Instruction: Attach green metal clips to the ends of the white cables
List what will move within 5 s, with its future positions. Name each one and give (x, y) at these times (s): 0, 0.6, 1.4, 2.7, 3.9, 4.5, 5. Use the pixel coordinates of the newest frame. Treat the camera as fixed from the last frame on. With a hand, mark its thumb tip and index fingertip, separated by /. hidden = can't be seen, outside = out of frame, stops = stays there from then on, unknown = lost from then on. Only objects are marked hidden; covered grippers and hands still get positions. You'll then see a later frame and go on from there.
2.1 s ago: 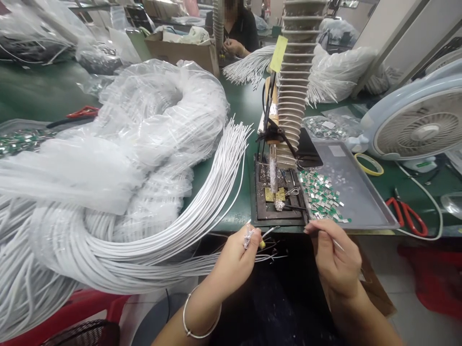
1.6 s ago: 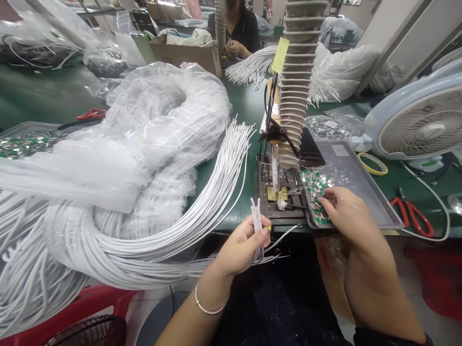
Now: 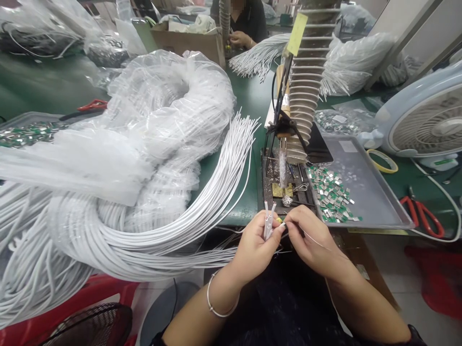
bunch of white cables: (269, 223) (264, 218) (265, 221) (264, 219) (264, 204) stops
green metal clip: (283, 223) (287, 215) (286, 217) (285, 215) (286, 201) stops
thin solder wire: (312, 237) (318, 225) (316, 227) stops
left hand: (282, 226)/(281, 230) (279, 217)/(280, 221) (284, 219)/(281, 230) (284, 219)/(280, 232) (285, 203)/(280, 204) stops
right hand: (289, 224)/(284, 231) (295, 218)/(291, 215) (291, 220)/(289, 219) (290, 220)/(287, 218) (298, 216)/(289, 209) stops

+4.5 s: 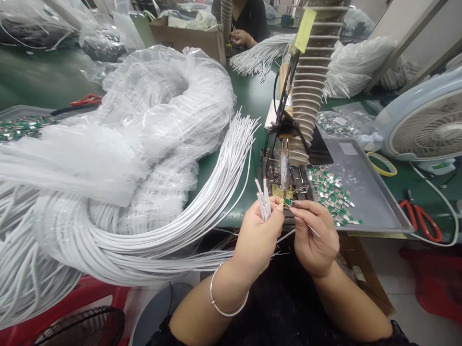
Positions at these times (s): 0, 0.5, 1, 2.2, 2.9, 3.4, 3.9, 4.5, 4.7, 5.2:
bunch of white cables: (265, 205) (265, 207) (265, 214) (262, 210) (264, 202) (263, 202) (262, 204) (264, 215) (263, 214) (263, 205)
green metal clip: (289, 202) (288, 204) (287, 213) (282, 205) (282, 198) (282, 197) (282, 198) (287, 206) (287, 210) (288, 205)
thin solder wire: (315, 232) (315, 233) (311, 229) (313, 224) (313, 220) (313, 220) (313, 223) stops
left hand: (286, 205)/(281, 208) (283, 206)/(280, 208) (283, 216)/(280, 222) (282, 214)/(280, 221) (282, 207)/(281, 212) (282, 205)/(280, 212) (281, 207)/(279, 213) (281, 212)/(282, 222) (280, 212)/(282, 221) (281, 205)/(284, 215)

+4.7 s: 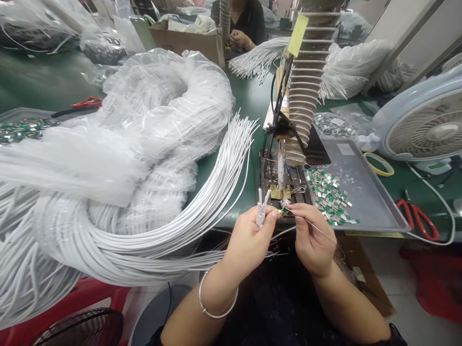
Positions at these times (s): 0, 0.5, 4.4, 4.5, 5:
bunch of white cables: (261, 213) (261, 205) (267, 250) (263, 246) (268, 250)
thin solder wire: (313, 225) (312, 223) hidden hidden (328, 285)
left hand: (277, 212)/(280, 220) (279, 205)/(282, 214) (276, 278)/(278, 267) (275, 268)/(275, 264) (289, 256)/(286, 256)

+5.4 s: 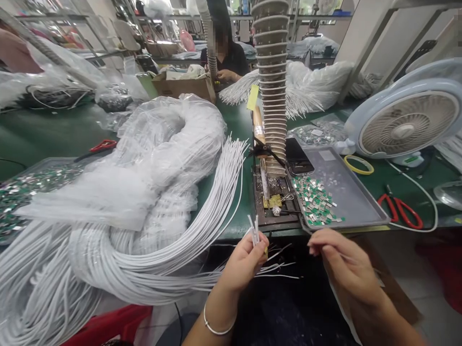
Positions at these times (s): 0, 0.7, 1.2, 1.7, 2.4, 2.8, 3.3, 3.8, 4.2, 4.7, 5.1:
bunch of white cables: (255, 235) (251, 220) (249, 222) (249, 222) (258, 226) (259, 228) (257, 224) (257, 220) (258, 216) stops
green metal clip: hidden hidden (310, 203) (293, 224) (275, 223) (275, 224) (274, 221) (274, 216) (274, 212) stops
thin solder wire: (327, 249) (337, 215) (333, 220) (316, 235) (301, 231) (301, 233) (301, 234) (304, 240) (302, 237) stops
left hand: (266, 242)/(266, 247) (263, 226)/(263, 226) (264, 225)/(259, 228) (263, 221)/(264, 224) (273, 225)/(270, 231) (273, 228)/(272, 228) (271, 225)/(269, 231) (269, 220)/(270, 223) (269, 216)/(270, 218) stops
right hand: (320, 247)/(309, 246) (313, 207)/(309, 208) (315, 210)/(308, 207) (297, 227)/(292, 224) (280, 224)/(278, 226) (279, 225)/(278, 228) (290, 225)/(281, 218) (288, 232)/(280, 226) (286, 227)/(276, 222) stops

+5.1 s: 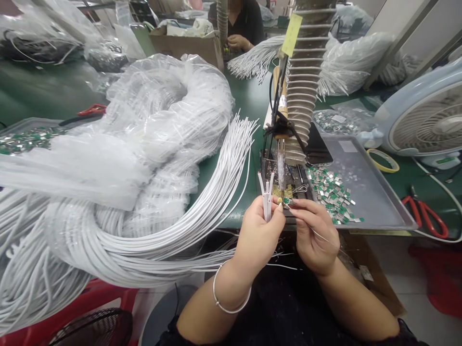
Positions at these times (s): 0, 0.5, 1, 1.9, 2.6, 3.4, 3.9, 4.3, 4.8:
bunch of white cables: (267, 204) (267, 204) (265, 210) (264, 215) (268, 204) (268, 202) (267, 207) (264, 210) (262, 205)
green metal clip: (287, 202) (288, 202) (284, 207) (279, 211) (280, 199) (280, 198) (280, 201) (285, 204) (285, 205)
thin solder wire: (320, 235) (320, 236) (321, 238) (311, 230) (316, 224) (316, 222) (316, 226) stops
left hand: (280, 206)/(280, 210) (281, 208)/(280, 212) (278, 212)/(279, 214) (279, 220)/(276, 228) (279, 209)/(278, 215) (280, 207)/(278, 215) (279, 210)/(278, 218) (277, 212)/(280, 221) (278, 207)/(275, 214)

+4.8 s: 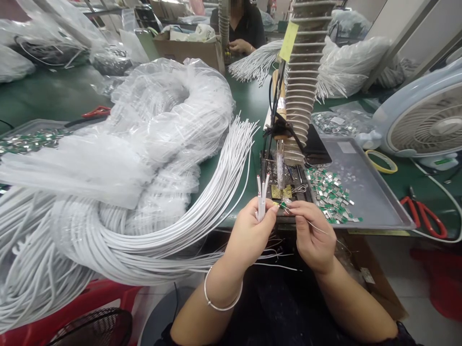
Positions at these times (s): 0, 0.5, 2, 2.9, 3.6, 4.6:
bunch of white cables: (261, 205) (262, 203) (263, 213) (268, 228) (269, 212) (268, 204)
green metal clip: (284, 205) (286, 203) (285, 214) (284, 222) (280, 206) (279, 197)
thin solder wire: (315, 226) (315, 223) (320, 234) (310, 235) (315, 226) (314, 221)
left hand: (277, 206)/(274, 213) (276, 204)/(276, 210) (278, 214)/(278, 222) (279, 230)/(282, 233) (278, 215)/(279, 216) (278, 207)/(278, 208)

